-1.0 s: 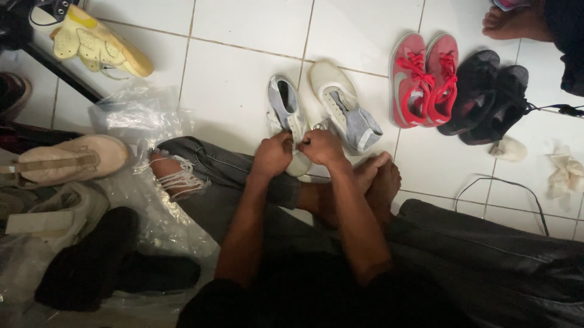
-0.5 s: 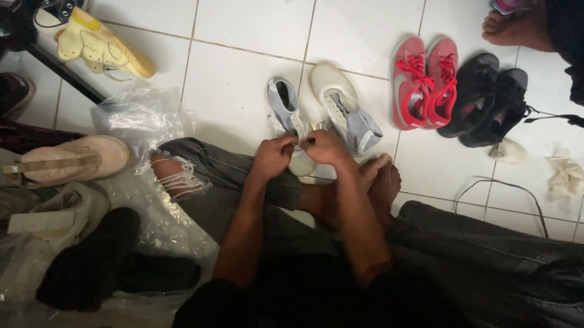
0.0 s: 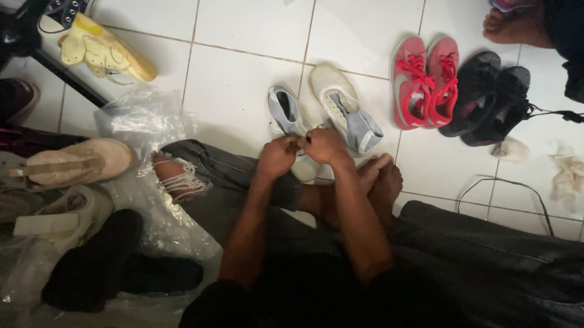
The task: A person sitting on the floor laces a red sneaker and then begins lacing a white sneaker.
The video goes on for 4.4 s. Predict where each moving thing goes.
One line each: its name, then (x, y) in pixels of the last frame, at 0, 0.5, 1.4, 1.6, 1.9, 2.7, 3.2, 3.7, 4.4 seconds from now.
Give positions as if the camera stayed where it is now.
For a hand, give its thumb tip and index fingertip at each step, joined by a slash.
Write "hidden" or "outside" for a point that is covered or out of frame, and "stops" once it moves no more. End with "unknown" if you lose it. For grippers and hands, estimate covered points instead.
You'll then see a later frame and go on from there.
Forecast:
white shoelace: (300, 146) (302, 146) (283, 141) (281, 145) (291, 156) (313, 144) (338, 137) (343, 145) (297, 166)
left hand: (295, 143)/(298, 137) (296, 147)/(302, 141) (253, 136)/(259, 136) (232, 134)/(234, 132) (247, 129)/(252, 126) (272, 136)/(275, 131) (314, 160)/(320, 138) (334, 165)/(333, 157) (276, 160)/(283, 156)
right hand: (299, 141)/(314, 149) (301, 140)/(313, 149) (301, 151)/(307, 152) (293, 139)/(311, 153) (305, 127)/(312, 136) (347, 124)/(343, 107) (362, 102)/(346, 93) (356, 105)/(346, 86) (338, 126)/(340, 126)

